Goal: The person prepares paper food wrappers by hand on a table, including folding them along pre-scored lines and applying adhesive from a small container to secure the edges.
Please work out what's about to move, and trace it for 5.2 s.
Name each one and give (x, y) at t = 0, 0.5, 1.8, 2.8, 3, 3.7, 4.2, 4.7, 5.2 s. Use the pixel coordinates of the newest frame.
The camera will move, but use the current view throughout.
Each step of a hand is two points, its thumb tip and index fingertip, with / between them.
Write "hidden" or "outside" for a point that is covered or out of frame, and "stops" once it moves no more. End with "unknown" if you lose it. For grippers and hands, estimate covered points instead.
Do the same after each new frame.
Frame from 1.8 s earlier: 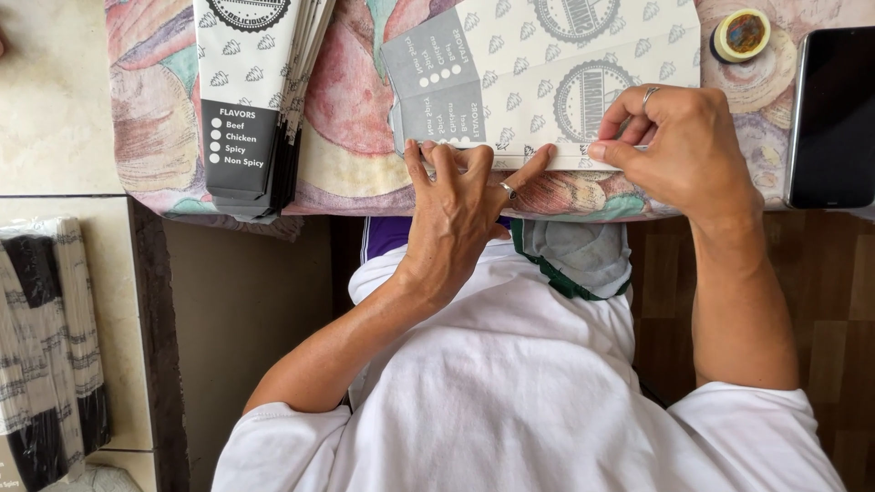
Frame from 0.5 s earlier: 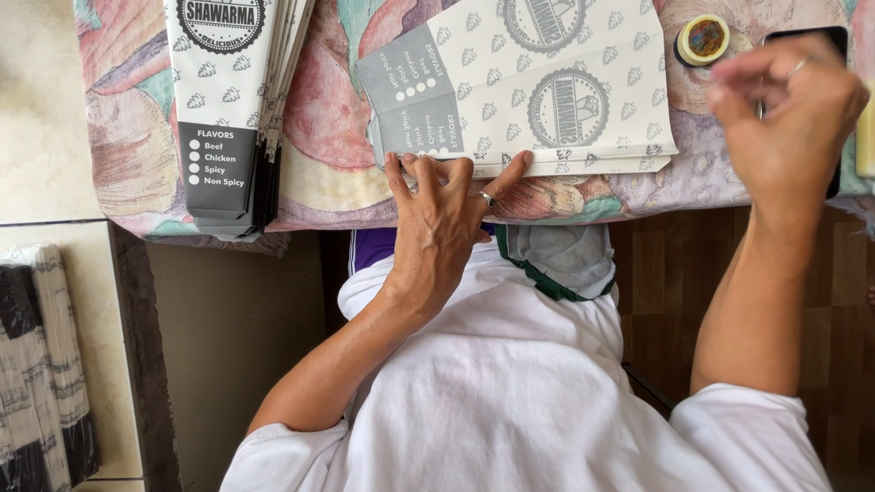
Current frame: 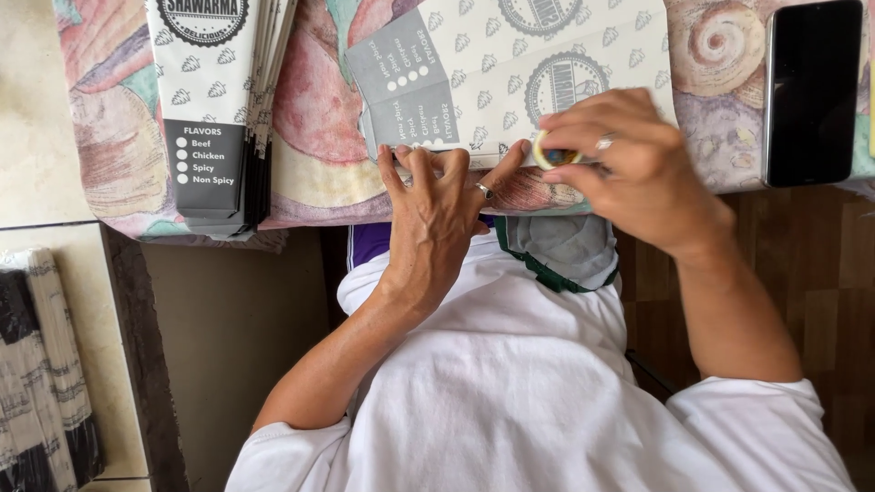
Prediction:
small round yellow container: (556, 149) (566, 156) (507, 151) (426, 146) (351, 145) (325, 139) (311, 139) stops
printed shawarma paper wrapper: (520, 79) (517, 75) (512, 76) (516, 78) (518, 76) (518, 80) (515, 79) (516, 78) (501, 77)
left hand: (453, 182)/(529, 145) (442, 179)/(529, 143) (496, 197)/(464, 142) (446, 156)/(438, 148) (376, 150)/(363, 141) (341, 142)/(332, 149) (392, 153)/(387, 164) (390, 152)/(373, 178) (431, 142)/(436, 121)
right hand: (547, 165)/(552, 136) (552, 171)/(562, 144) (488, 167)/(495, 123) (527, 162)/(532, 149) (526, 162)/(531, 148) (524, 166)/(529, 150) (520, 150)/(526, 148) (524, 132)/(533, 144) (520, 134)/(542, 146)

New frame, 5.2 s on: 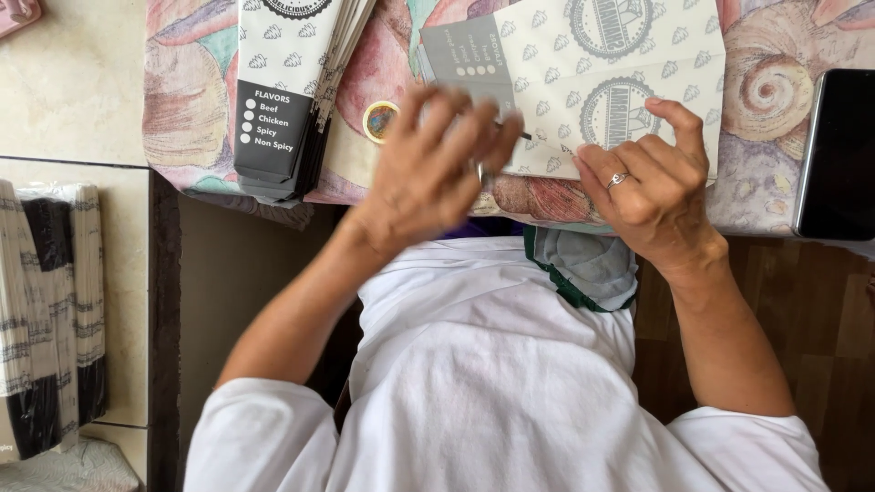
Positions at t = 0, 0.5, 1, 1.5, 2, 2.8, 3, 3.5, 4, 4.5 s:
printed shawarma paper wrapper: (577, 85) (601, 50) (577, 58) (572, 61) (561, 76) (590, 95) stops
left hand: (503, 134)/(516, 113) (527, 185)/(521, 161) (549, 179)/(531, 123) (547, 176)/(527, 122) (548, 177)/(525, 120) (468, 113)/(475, 110) (466, 112)/(473, 114) (465, 105)/(472, 113) (486, 106)/(493, 109) (492, 117)/(487, 118)
right hand: (580, 142)/(597, 157) (650, 102)/(633, 127) (563, 134)/(581, 143) unknown

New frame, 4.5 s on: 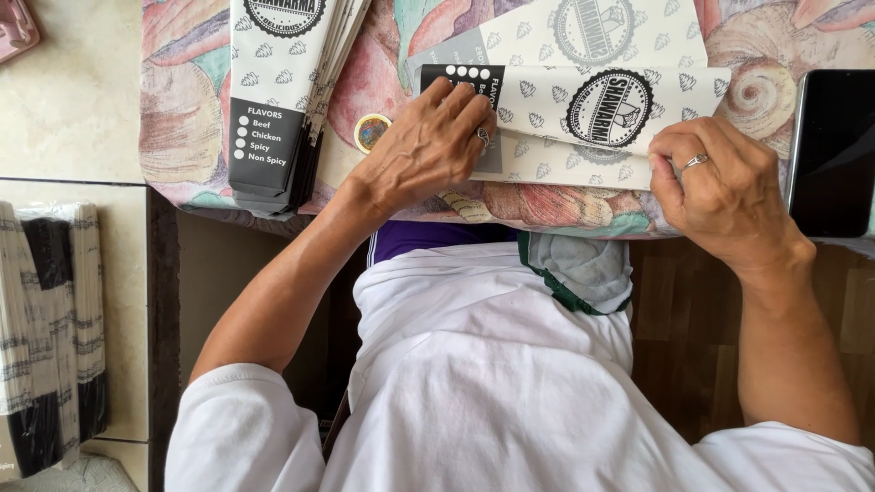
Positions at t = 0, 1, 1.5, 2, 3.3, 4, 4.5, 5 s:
printed shawarma paper wrapper: (571, 105) (560, 113) (558, 115) stops
left hand: (477, 128)/(472, 129) (465, 137)/(477, 139) (473, 145)/(467, 170) (482, 145)/(482, 164) (499, 151)/(497, 171) (503, 153)/(507, 161) (504, 150)/(512, 156) (500, 142)/(507, 155)
right hand: (663, 141)/(671, 161) (665, 154)/(657, 167) (647, 152)/(655, 179) (660, 164)/(609, 164) (624, 157)/(617, 171) (620, 156)/(625, 164) (619, 164)/(625, 164) (617, 165)/(620, 163)

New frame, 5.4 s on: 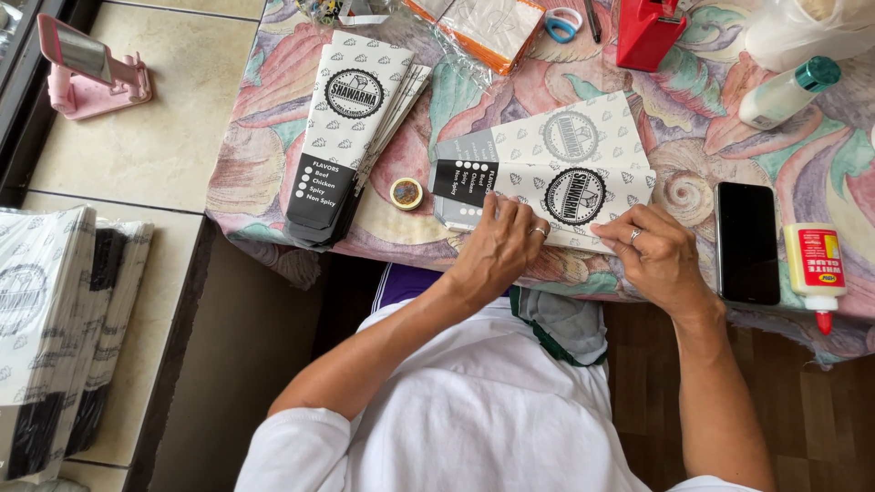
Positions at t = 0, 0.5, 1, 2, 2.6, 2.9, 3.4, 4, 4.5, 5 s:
small round yellow container: (406, 193) (406, 193) (416, 184) (435, 165) (625, 175) (552, 163) (546, 161) (677, 217) stops
left hand: (518, 232)/(526, 228) (544, 298)/(557, 209) (528, 243)/(555, 215) (516, 245)/(544, 224) (515, 241)/(554, 211) (513, 241)/(555, 213) (507, 246)/(559, 217) (509, 245)/(565, 214) (515, 246)/(566, 213) (521, 258)/(562, 214)
right hand: (602, 234)/(597, 234) (586, 218)/(598, 222) (396, 203)/(382, 192) (428, 174)/(427, 158) (616, 180)/(620, 174) (548, 173)/(544, 159) (542, 172)/(536, 163) (665, 219)/(668, 208) (626, 238)/(627, 235) (625, 238)/(628, 240)

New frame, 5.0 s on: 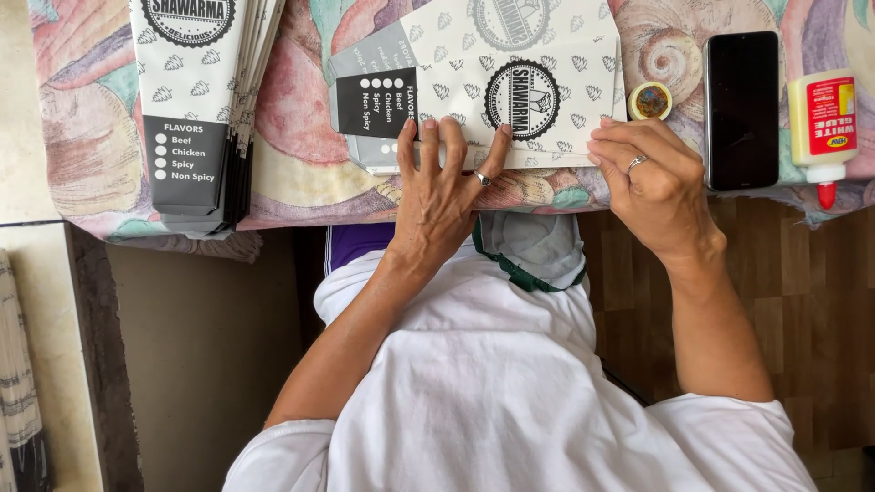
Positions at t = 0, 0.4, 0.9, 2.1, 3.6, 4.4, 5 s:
small round yellow container: (649, 102) (649, 102) (649, 102) (521, 65) (601, 46) (587, 31) (667, 43)
left hand: (471, 187)/(506, 128) (462, 174)/(504, 133) (457, 167)/(513, 134) (450, 166)/(498, 136) (470, 189)/(513, 139) (481, 203)/(511, 140) (493, 171)/(510, 140)
right hand: (586, 146)/(590, 148) (589, 143)/(590, 146) (594, 139)/(591, 146) (518, 72)/(508, 65) (596, 67)/(587, 46) (577, 56)/(571, 38) (657, 61)/(663, 30)

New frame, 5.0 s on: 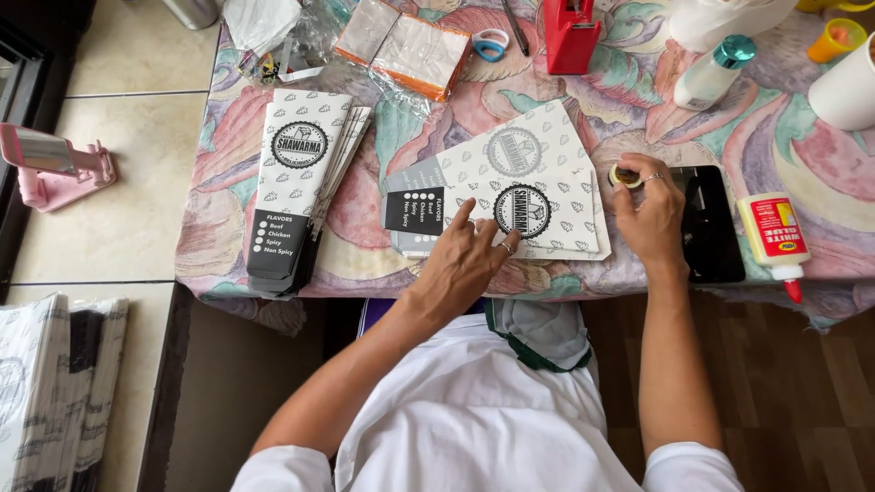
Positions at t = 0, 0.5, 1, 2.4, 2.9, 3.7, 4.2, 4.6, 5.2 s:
printed shawarma paper wrapper: (494, 210) (496, 210) (342, 110) (292, 183) stops
printed shawarma paper wrapper: (488, 168) (488, 168) (488, 168) (488, 168) (498, 196) stops
left hand: (498, 261)/(512, 238) (482, 251)/(492, 252) (290, 144)/(297, 111) (411, 263)/(380, 207) (411, 265)/(397, 208) (424, 267)/(405, 220) (426, 261)/(407, 231) stops
right hand: (621, 187)/(620, 166) (621, 186)/(623, 168) (621, 181)/(623, 166) (593, 249)/(617, 199) (587, 267)/(601, 227) (582, 271)/(599, 232) (530, 258)/(532, 248) (528, 253)/(528, 248) (528, 248)/(528, 247)

